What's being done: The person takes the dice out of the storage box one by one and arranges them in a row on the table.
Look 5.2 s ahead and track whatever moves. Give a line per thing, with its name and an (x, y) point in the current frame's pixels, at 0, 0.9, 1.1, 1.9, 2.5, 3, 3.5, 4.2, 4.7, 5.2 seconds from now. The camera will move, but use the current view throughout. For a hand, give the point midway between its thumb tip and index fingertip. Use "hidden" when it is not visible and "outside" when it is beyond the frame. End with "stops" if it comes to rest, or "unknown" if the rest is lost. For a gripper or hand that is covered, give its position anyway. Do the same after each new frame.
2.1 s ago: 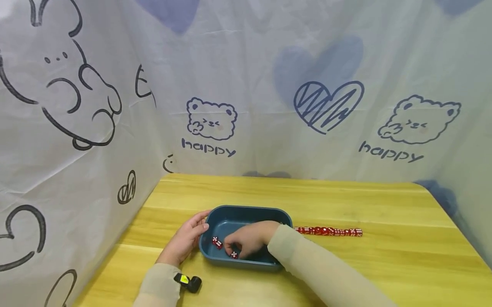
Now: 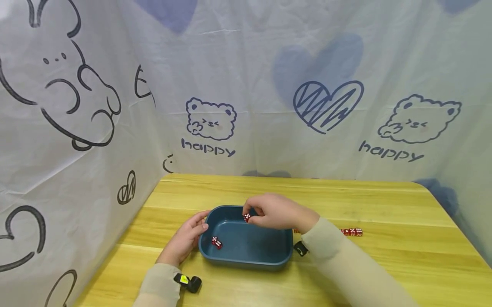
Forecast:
red die with white pips: (247, 217) (307, 219) (322, 221) (365, 227) (364, 231) hidden hidden hidden (364, 231) (364, 231)
right hand: (244, 216) (302, 217) (315, 218) (354, 224) (353, 228) (346, 225) (327, 220) (297, 218) (271, 214) (248, 217)

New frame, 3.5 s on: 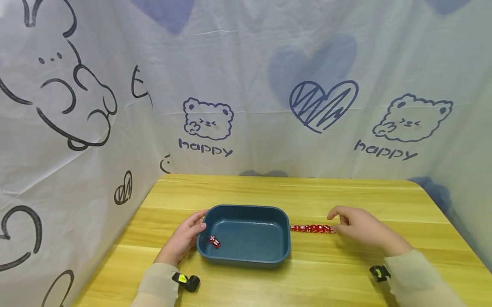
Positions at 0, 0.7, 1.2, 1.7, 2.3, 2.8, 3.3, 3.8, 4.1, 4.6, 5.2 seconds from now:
red die with white pips: (212, 240) (212, 240) (212, 240) (212, 240) (212, 240) (212, 240) (218, 241) (220, 239) (221, 234) (229, 223) (242, 219)
right hand: (324, 218) (294, 216) (268, 213) (245, 215) (223, 225) (215, 230) (219, 236) (221, 236) (222, 230) (229, 221) (241, 217)

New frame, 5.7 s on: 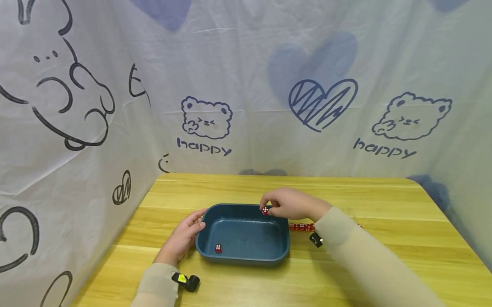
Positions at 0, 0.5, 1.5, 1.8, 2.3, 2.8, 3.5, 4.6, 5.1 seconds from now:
red die with white pips: (265, 211) (293, 209) (348, 218) (361, 220) (364, 227) hidden hidden (365, 228) (365, 228)
right hand: (262, 209) (287, 207) (341, 213) (352, 216) (353, 223) (345, 217) (311, 215) (251, 220) (228, 225)

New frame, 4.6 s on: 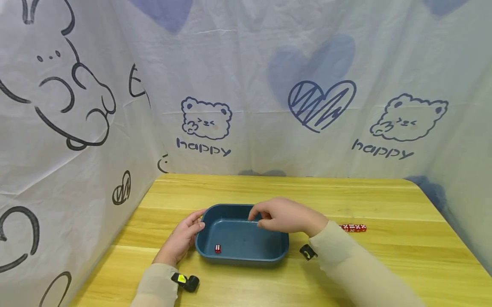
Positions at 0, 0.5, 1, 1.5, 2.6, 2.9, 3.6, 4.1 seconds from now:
red die with white pips: (218, 249) (218, 249) (218, 249) (219, 250) (228, 254) (228, 252) (224, 243) (223, 231)
right hand: (251, 220) (228, 225) (221, 236) (220, 246) (228, 250) (228, 247) (224, 238) (222, 227)

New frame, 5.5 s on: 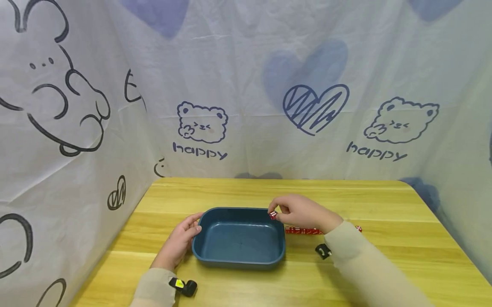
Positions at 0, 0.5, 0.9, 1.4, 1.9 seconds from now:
red die with white pips: (273, 215) (329, 214) (354, 221) (366, 226) (363, 228)
right hand: (269, 212) (321, 211) (345, 216) (355, 222) (352, 225)

